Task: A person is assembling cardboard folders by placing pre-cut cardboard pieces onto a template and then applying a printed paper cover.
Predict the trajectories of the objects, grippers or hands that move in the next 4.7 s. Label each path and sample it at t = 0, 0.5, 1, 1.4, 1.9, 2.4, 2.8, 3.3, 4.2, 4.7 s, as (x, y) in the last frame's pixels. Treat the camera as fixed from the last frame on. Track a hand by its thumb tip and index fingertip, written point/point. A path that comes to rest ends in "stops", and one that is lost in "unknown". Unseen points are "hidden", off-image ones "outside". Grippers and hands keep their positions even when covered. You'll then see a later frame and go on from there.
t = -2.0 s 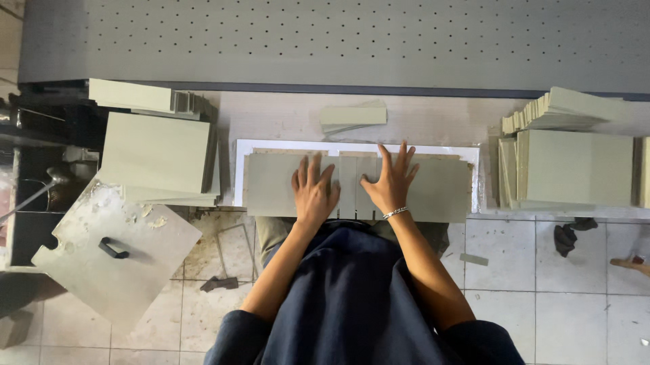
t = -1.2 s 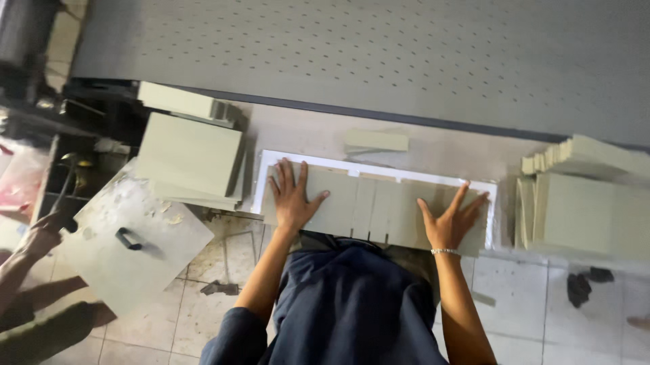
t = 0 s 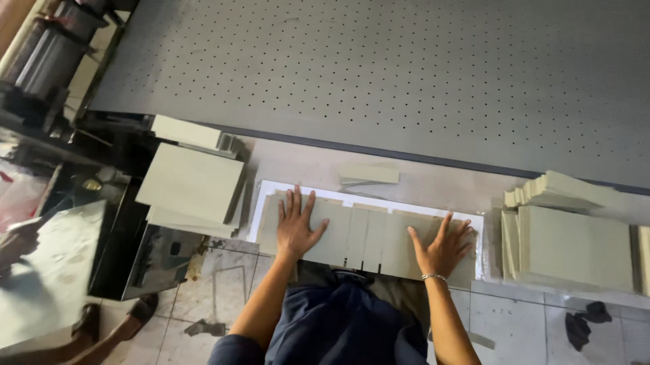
red printed cover sheet: hidden (120, 40) (120, 40) (120, 40) (120, 40) (120, 40) (120, 40) (120, 40) (191, 93) (321, 138)
left hand: (328, 221)/(313, 190) (328, 221)/(314, 192) (327, 221)/(315, 192) (317, 219)/(319, 207) (310, 220)/(298, 224) (318, 218)/(312, 196) (323, 218)/(309, 192) (324, 219)/(306, 190) (299, 205)/(295, 190) (304, 165)/(250, 124)
right hand: (410, 232)/(451, 214) (414, 230)/(451, 214) (421, 229)/(452, 214) (422, 229)/(450, 214) (439, 232)/(439, 227) (472, 238)/(474, 229) (424, 196)/(426, 185) (260, 134)/(253, 109) (284, 128)/(268, 123) (343, 105)/(334, 97)

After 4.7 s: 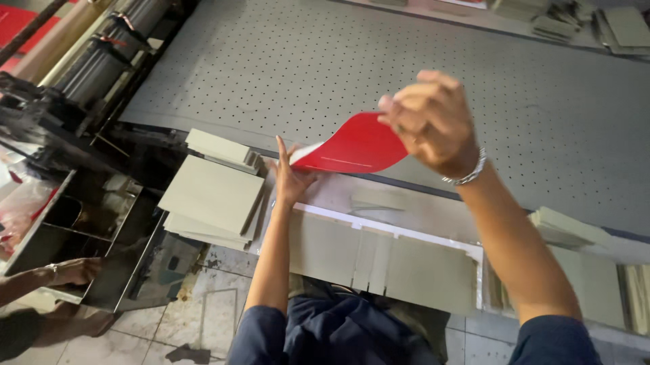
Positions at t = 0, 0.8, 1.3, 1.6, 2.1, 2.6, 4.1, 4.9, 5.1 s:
red printed cover sheet: (350, 147) (399, 199) (390, 249) (395, 250) (393, 250) (377, 256) stops
left hand: (321, 178)/(277, 137) (252, 198)/(255, 198) (273, 223)/(285, 213) (280, 221)/(289, 209) (277, 223)/(288, 212) (277, 230)/(289, 214) (291, 226)/(297, 204) (353, 244)/(343, 224) (311, 218)/(300, 197)
right hand: (383, 113)/(381, 103) (529, 178)/(533, 175) (474, 274)/(469, 263) (478, 275)/(472, 265) (478, 273)/(473, 264) (471, 272)/(471, 264) (412, 263)/(420, 246) (432, 252)/(453, 235) (420, 247)/(435, 232)

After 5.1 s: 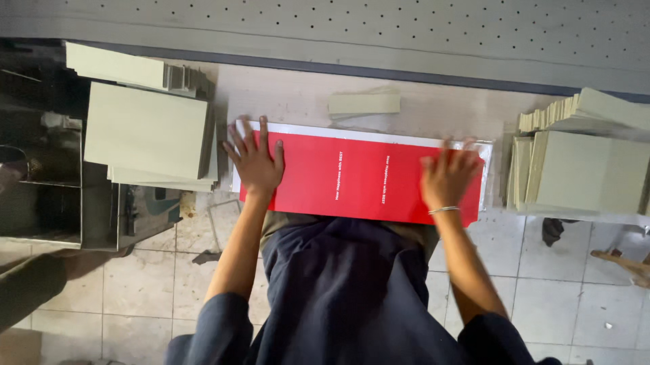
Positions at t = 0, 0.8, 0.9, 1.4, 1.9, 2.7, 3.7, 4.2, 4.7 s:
red printed cover sheet: (361, 178) (360, 179) (361, 180) (369, 142) outside (618, 57) stops
large grey cardboard panel: hidden hidden hidden hidden outside (592, 51) stops
large grey cardboard panel: hidden hidden hidden hidden (458, 3) outside outside outside hidden
large grey cardboard panel: (593, 173) (593, 173) (593, 173) (593, 173) (593, 173) (593, 173) (448, 206) (427, 192) (427, 187)
left hand: (282, 143)/(264, 118) (344, 218)/(361, 204) (342, 208)/(359, 204) (243, 137)/(241, 126) outside (300, 185)/(289, 159) stops
right hand: (418, 159)/(436, 140) (368, 215)/(361, 191) (375, 206)/(361, 190) (499, 166)/(507, 160) outside/(544, 3) (479, 189)/(494, 178) (436, 229)/(428, 222) (412, 219)/(399, 210) (412, 220)/(401, 203)

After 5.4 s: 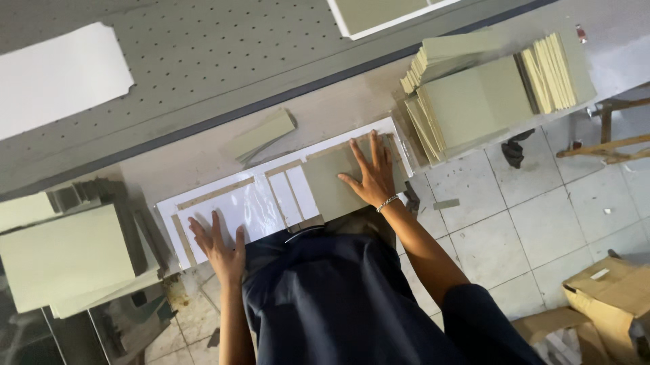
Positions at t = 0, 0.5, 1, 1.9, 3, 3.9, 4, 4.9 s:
large grey cardboard panel: (67, 259) (67, 259) (142, 257) (229, 224) stops
narrow cardboard spine strip: hidden hidden hidden (261, 133) (262, 130) (281, 205) stops
narrow cardboard spine strip: hidden hidden hidden hidden (266, 135) (310, 193) (308, 193) (301, 196)
left hand: (242, 228)/(214, 212) (157, 247)/(105, 235) (171, 273)/(171, 252) (254, 250)/(259, 232) (259, 157)/(224, 121) (299, 226)/(287, 204) (305, 224)/(290, 203) (292, 210)/(286, 189)
right hand: (339, 175)/(351, 141) (337, 178)/(356, 136) (339, 177)/(360, 133) (335, 177)/(356, 135) (284, 133)/(271, 115) (311, 221)/(312, 195) (310, 219)/(311, 194) (305, 195)/(294, 175)

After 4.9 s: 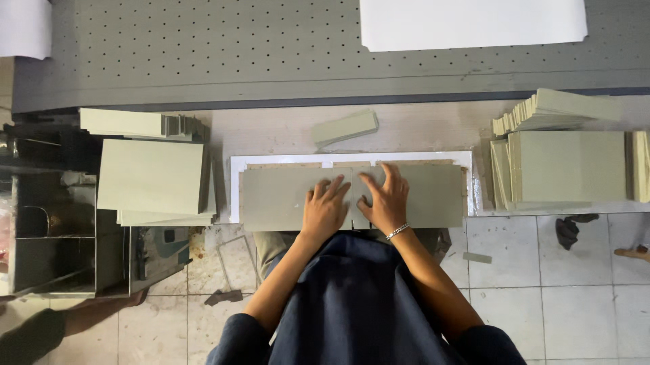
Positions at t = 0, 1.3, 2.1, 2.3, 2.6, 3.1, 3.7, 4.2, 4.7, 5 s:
red printed cover sheet: (24, 28) (24, 28) (24, 28) (24, 28) (24, 28) (24, 28) outside outside (478, 171) (405, 196)
left hand: (347, 207)/(349, 186) (326, 199)/(322, 178) (285, 191)/(268, 172) (287, 191)/(269, 171) (291, 176)/(279, 158) (291, 181)/(281, 184) (290, 194)/(286, 166) (254, 104)/(184, 66) (222, 147)/(182, 132) (217, 186)/(226, 177)
right hand: (365, 198)/(362, 175) (382, 192)/(412, 157) (395, 191)/(442, 158) (394, 190)/(438, 156) (392, 190)/(436, 152) (310, 101)/(320, 67) (280, 62)/(260, 40) (265, 10)/(255, 11) (572, 26)/(567, 31) (469, 178)/(465, 165)

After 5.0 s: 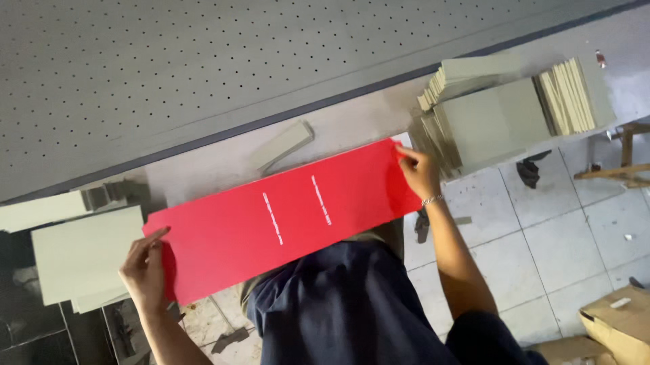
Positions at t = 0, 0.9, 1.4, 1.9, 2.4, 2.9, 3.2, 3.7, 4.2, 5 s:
red printed cover sheet: (295, 211) (311, 201) (304, 204) (264, 224) (253, 231) (244, 235) (244, 236) (258, 224) (268, 212) (283, 205)
left hand: (155, 242)/(162, 229) (175, 241)/(180, 219) (180, 241)/(185, 221) (188, 237)/(188, 213) (190, 240)/(190, 214) (193, 240)/(193, 216) (192, 240)/(196, 216) (197, 237)/(189, 208) (264, 201)/(248, 194) (236, 205)/(211, 193)
right hand: (403, 157)/(397, 146) (406, 168)/(403, 155) (405, 170)/(402, 155) (405, 167)/(404, 154) (404, 168)/(404, 154) (403, 168)/(403, 155) (404, 169)/(403, 156) (405, 165)/(407, 152) (396, 169)/(402, 155) (324, 183)/(334, 159)

